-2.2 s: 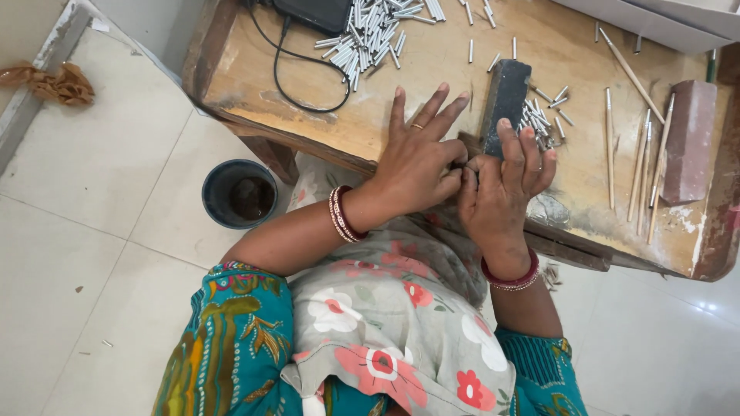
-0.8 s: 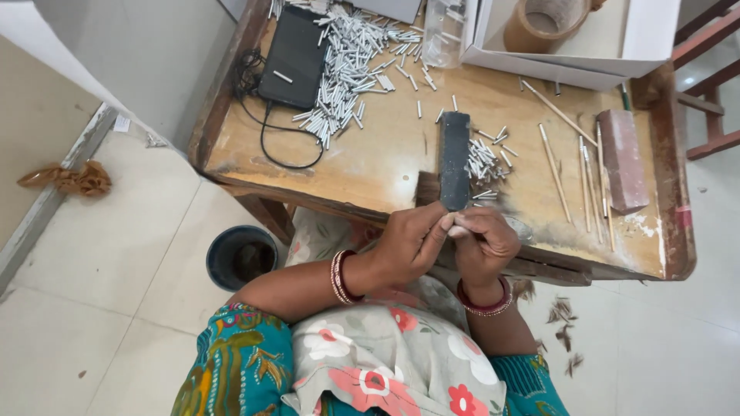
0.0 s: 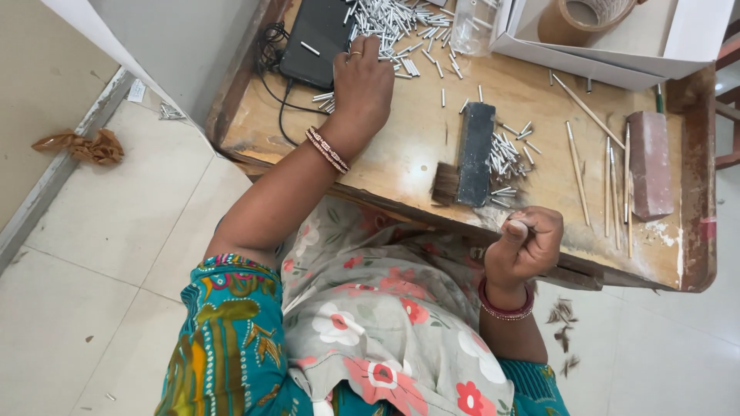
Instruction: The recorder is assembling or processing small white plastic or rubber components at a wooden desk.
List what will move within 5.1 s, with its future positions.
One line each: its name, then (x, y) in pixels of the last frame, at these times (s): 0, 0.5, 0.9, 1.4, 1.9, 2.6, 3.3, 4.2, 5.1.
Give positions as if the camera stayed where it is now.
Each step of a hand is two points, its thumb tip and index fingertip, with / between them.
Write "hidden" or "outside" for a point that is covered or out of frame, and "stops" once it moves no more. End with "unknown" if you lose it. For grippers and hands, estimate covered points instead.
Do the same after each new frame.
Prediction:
small silver metal tube: hidden hidden (493, 217) (489, 225) (491, 234) (485, 230) hidden hidden hidden
left hand: (380, 80)/(383, 78) (479, 196)/(493, 184) (480, 207)/(485, 209) (478, 220)/(482, 218) (478, 229)/(479, 228) (473, 226)/(475, 229) (472, 196)/(460, 139) (440, 203)/(437, 193) (473, 218)/(467, 220)
right hand: (516, 223)/(521, 219) (504, 229)/(508, 222) (510, 234)/(512, 225) (473, 238)/(510, 224) (494, 230)/(503, 232) (489, 223)/(497, 234) (470, 204)/(481, 194) (459, 193)/(466, 190) (476, 218)/(485, 217)

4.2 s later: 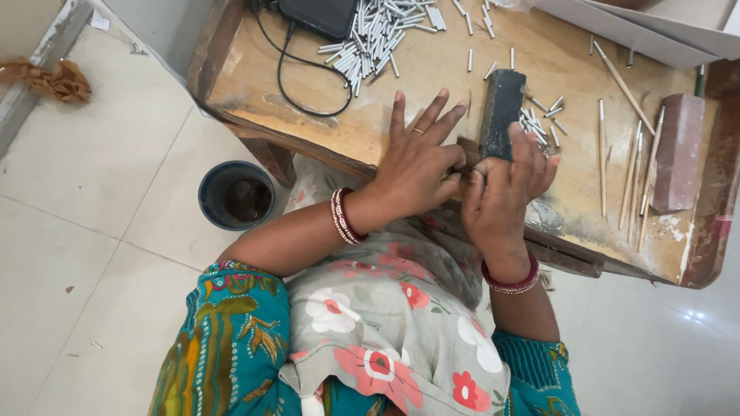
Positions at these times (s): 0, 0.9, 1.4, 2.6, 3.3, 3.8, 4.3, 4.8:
left hand: (453, 180)/(451, 169) (495, 204)/(486, 205) (392, 44)/(403, 32) (500, 210)/(505, 208) (498, 212)/(500, 214) (459, 188)/(476, 151) (442, 128)/(431, 84) (454, 181)/(457, 166)
right hand: (476, 171)/(483, 168) (497, 203)/(503, 201) (538, 209)/(540, 203) (498, 222)/(536, 214) (522, 212)/(523, 218) (492, 185)/(501, 179) (473, 181)/(484, 178) (466, 173)/(473, 174)

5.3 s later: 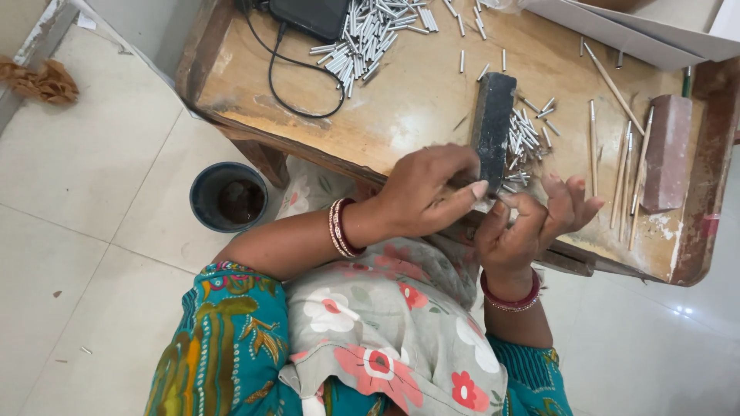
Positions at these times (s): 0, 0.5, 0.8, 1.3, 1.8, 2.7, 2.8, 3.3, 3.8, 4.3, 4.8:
small silver metal tube: hidden hidden hidden hidden (507, 204) (504, 217) (502, 218) (499, 222) (490, 224) hidden hidden
left hand: (474, 192)/(469, 168) (496, 211)/(484, 210) (445, 146)/(445, 135) (375, 64)/(378, 51) (494, 193)/(499, 190) (488, 211)/(494, 209) (486, 210)/(492, 210) (488, 219)/(493, 218) (478, 216)/(478, 218) (485, 189)/(490, 116) (439, 164)/(440, 121)
right hand: (505, 203)/(514, 198) (494, 213)/(502, 203) (512, 210)/(513, 207) (523, 217)/(527, 210) (527, 223)/(523, 213) (511, 218)/(523, 224) (503, 220)/(523, 223) (498, 219)/(511, 224) (487, 215)/(495, 221) (492, 181)/(500, 174) (455, 173)/(458, 175)

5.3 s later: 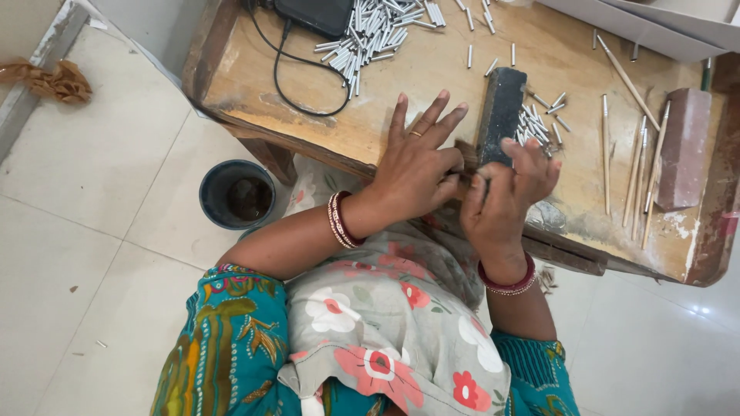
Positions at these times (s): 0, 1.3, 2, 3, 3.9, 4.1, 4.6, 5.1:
small silver metal tube: hidden hidden hidden (506, 213) (505, 220) (504, 222) (519, 177) hidden
left hand: (450, 179)/(445, 172) (486, 205)/(474, 211) (414, 73)/(423, 68) (490, 206)/(495, 203) (486, 216)/(498, 208) (492, 220)/(499, 216) (484, 167)/(489, 142) (422, 100)/(413, 78)
right hand: (478, 175)/(483, 174) (484, 210)/(493, 205) (523, 207)/(526, 201) (511, 221)/(530, 224) (510, 214)/(515, 221) (513, 215)/(515, 224) (525, 179)/(539, 183) (680, 241)/(682, 219)

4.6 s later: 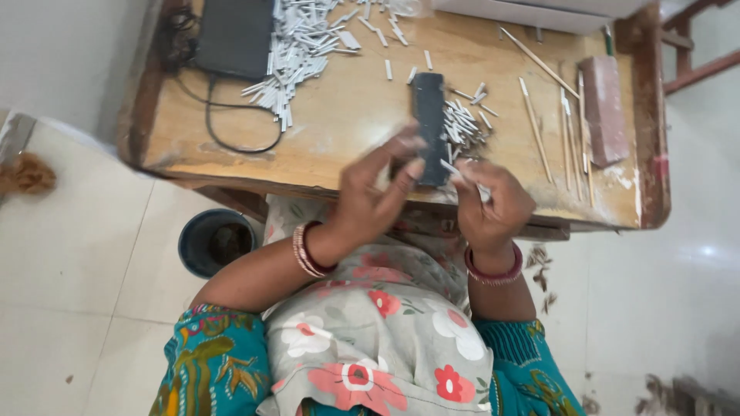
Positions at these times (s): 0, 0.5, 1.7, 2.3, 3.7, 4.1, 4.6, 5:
left hand: (415, 166)/(414, 143) (347, 118)/(334, 100) (415, 164)/(410, 116) (387, 171)/(381, 133) (418, 188)/(413, 194) (315, 51)/(317, 44) (354, 69)/(362, 56) (427, 173)/(430, 170)
right hand: (457, 170)/(469, 170) (628, 193)/(625, 172) (423, 174)/(419, 151) (404, 170)/(411, 171) (428, 190)/(433, 187) (458, 181)/(464, 179) (459, 185)/(466, 179) (460, 192)/(461, 187)

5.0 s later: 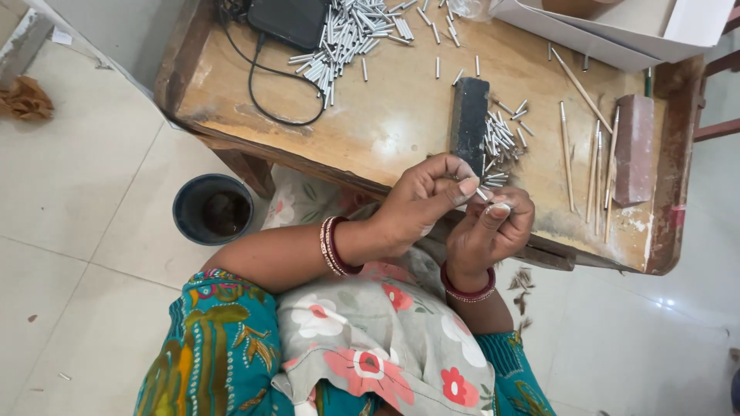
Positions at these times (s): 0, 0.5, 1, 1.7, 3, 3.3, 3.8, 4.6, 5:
small silver metal tube: (482, 194) (479, 211) (481, 215) (473, 217) hidden hidden hidden hidden hidden
left hand: (470, 185)/(472, 183) (464, 200)/(468, 199) (465, 207)/(469, 206) (458, 209)/(463, 211) (428, 187)/(430, 178) (452, 197)/(446, 185) (472, 211)/(461, 211) (435, 133)/(440, 124) (474, 190)/(475, 191)
right hand: (501, 210)/(498, 205) (490, 220)/(501, 219) (487, 214)/(499, 219) (474, 207)/(482, 213) (446, 181)/(451, 177) (481, 206)/(491, 201) (471, 209)/(479, 205) (503, 213)/(504, 207) (506, 218)/(502, 210)

